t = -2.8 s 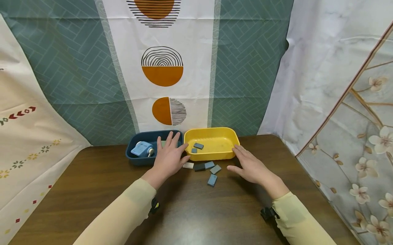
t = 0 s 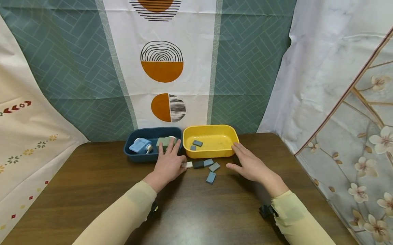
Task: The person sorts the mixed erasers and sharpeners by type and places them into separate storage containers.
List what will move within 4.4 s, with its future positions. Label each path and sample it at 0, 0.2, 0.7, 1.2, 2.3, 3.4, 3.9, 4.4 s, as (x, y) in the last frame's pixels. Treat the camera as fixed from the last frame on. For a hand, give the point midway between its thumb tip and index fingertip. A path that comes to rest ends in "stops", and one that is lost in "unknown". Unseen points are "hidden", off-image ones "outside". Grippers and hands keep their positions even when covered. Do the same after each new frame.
white eraser: (187, 165) (187, 165) (187, 165) (187, 163) (189, 153) (199, 138) (203, 136) (204, 137)
left hand: (184, 167) (183, 168) (181, 167) (181, 165) (183, 153) (193, 140) (198, 138) (199, 138)

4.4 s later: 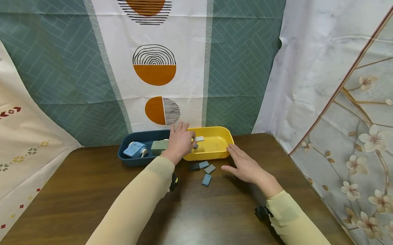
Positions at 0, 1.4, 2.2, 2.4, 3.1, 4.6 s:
white eraser: (199, 139) (197, 150) stops
left hand: (193, 140) (193, 141) (189, 153) (189, 155) (191, 166) (190, 168)

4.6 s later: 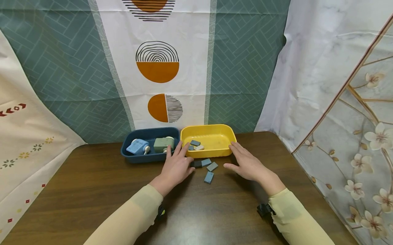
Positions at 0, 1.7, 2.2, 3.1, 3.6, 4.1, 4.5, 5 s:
black eraser: (197, 164) (196, 164) (196, 164) (196, 153) (195, 145) (194, 141) (195, 137) (196, 136)
left hand: (192, 166) (192, 166) (192, 166) (191, 155) (190, 148) (189, 142) (190, 139) (191, 135)

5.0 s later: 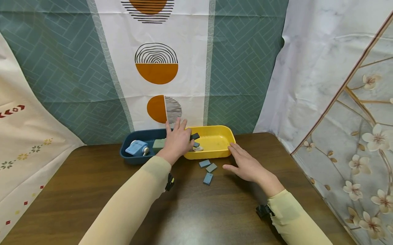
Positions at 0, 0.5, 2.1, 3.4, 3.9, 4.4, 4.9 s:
left hand: (190, 136) (192, 139) (193, 138) (192, 138) (195, 142) (197, 149) (201, 159)

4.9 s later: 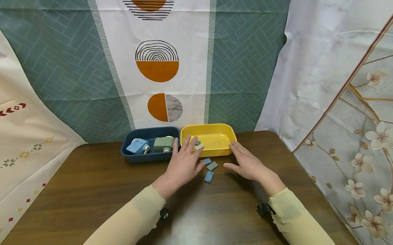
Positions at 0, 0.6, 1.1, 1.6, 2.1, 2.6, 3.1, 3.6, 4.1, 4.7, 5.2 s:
blue eraser: (209, 177) (209, 177) (209, 177) (209, 177) (210, 175) (210, 174) (207, 166) (205, 159) (202, 149) (196, 138) (197, 132)
left hand: (202, 157) (209, 170) (210, 175) (209, 177) (206, 177) (204, 175) (202, 167) (200, 160) (196, 149) (191, 139) (191, 133)

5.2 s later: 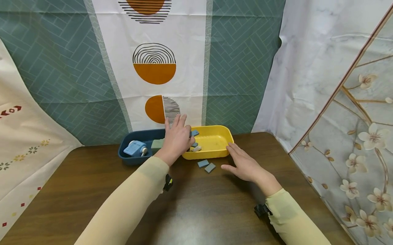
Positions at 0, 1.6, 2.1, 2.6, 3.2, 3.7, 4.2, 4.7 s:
blue eraser: (194, 133) (192, 131) (194, 145) (194, 145) hidden hidden hidden hidden
left hand: (189, 135) (187, 131) (186, 132) (190, 134) (196, 144) (199, 153) (201, 160) (200, 163)

